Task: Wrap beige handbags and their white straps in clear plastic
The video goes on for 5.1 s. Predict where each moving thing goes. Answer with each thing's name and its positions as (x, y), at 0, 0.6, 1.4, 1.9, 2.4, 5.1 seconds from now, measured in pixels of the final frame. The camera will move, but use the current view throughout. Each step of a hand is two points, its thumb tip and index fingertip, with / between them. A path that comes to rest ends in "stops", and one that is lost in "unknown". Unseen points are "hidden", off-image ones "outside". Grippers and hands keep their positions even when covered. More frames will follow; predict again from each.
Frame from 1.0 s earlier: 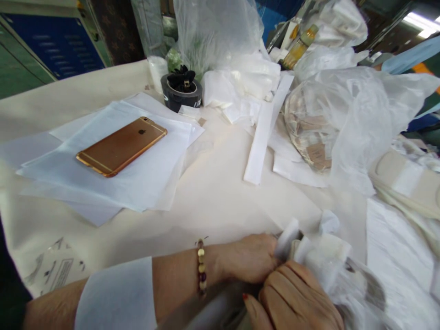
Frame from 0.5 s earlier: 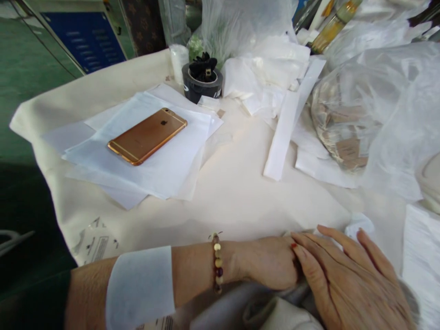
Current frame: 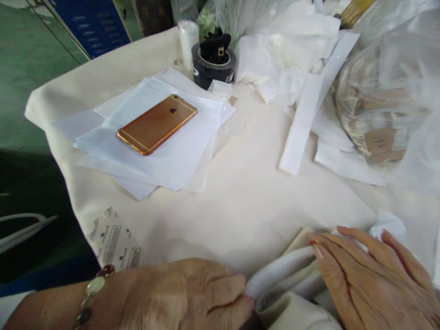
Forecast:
beige handbag with white straps: (302, 303) outside outside outside outside (343, 277)
right hand: (332, 267)/(311, 245) (319, 243)/(303, 249) (330, 262)/(320, 259) outside unknown

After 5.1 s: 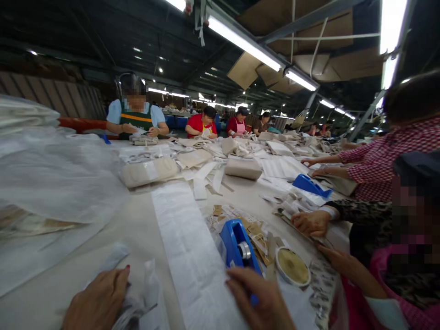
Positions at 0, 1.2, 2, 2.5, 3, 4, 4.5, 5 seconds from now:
beige handbag with white straps: (120, 307) hidden hidden hidden hidden outside outside outside
brown hang tag with string: hidden hidden (155, 258) (130, 277) (128, 283) hidden hidden hidden
right hand: (228, 280)/(221, 274) (270, 225)/(270, 228) (168, 220)/(175, 222) (118, 264)/(122, 268) (105, 275)/(116, 273) (148, 274)/(144, 279) (141, 279)/(140, 277) (128, 294)/(137, 290)

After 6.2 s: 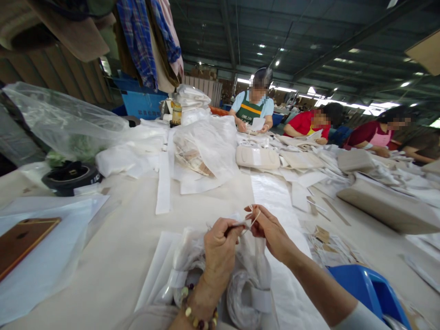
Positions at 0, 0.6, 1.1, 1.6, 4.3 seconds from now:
beige handbag with white straps: (206, 313) (206, 313) (193, 320) outside (258, 149)
brown hang tag with string: (238, 226) (248, 206) (260, 202) hidden hidden
left hand: (241, 227)/(242, 229) (239, 226)/(233, 209) (243, 232)/(246, 237) (243, 226)/(241, 223) (278, 150)/(271, 146)
right hand: (249, 213)/(245, 215) (245, 218)/(243, 230) (255, 206)/(251, 219) outside (382, 184)/(397, 187)

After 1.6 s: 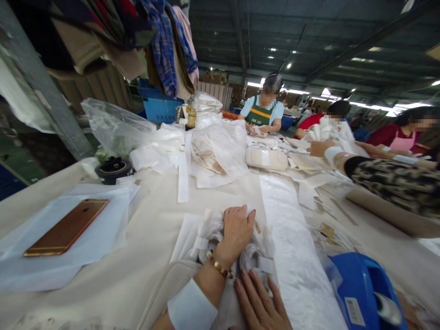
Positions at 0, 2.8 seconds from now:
beige handbag with white straps: (210, 293) (266, 150)
left hand: (251, 213)/(250, 212) (285, 151)/(278, 148)
right hand: (234, 321)/(234, 289) (386, 184)/(402, 188)

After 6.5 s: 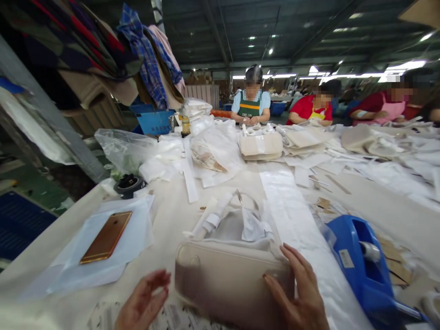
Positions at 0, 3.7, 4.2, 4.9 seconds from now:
beige handbag with white straps: (232, 273) (233, 274) (239, 285) (240, 287)

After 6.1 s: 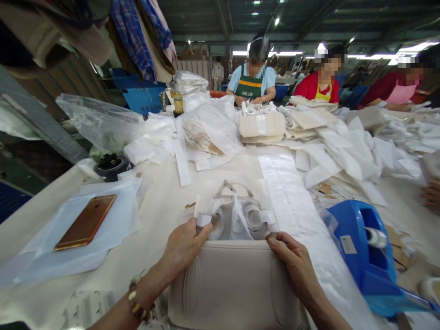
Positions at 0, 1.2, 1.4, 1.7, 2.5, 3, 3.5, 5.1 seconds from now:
beige handbag with white straps: (234, 277) (234, 271) (230, 271) (228, 274) (224, 267) (224, 269) (227, 271) (237, 247)
left hand: (209, 223)/(201, 233) (202, 218)/(191, 215) (204, 216)/(198, 219) (204, 215)/(195, 216) (233, 204)/(239, 205) (197, 167)/(193, 166) (239, 195)/(241, 197) (239, 195)/(240, 201)
right hand: (269, 238)/(270, 248) (267, 234)/(274, 227) (267, 234)/(274, 220) (259, 248)/(246, 235) (255, 250)/(242, 239) (256, 251)/(242, 239) (256, 252)/(242, 236) (342, 265)/(346, 274)

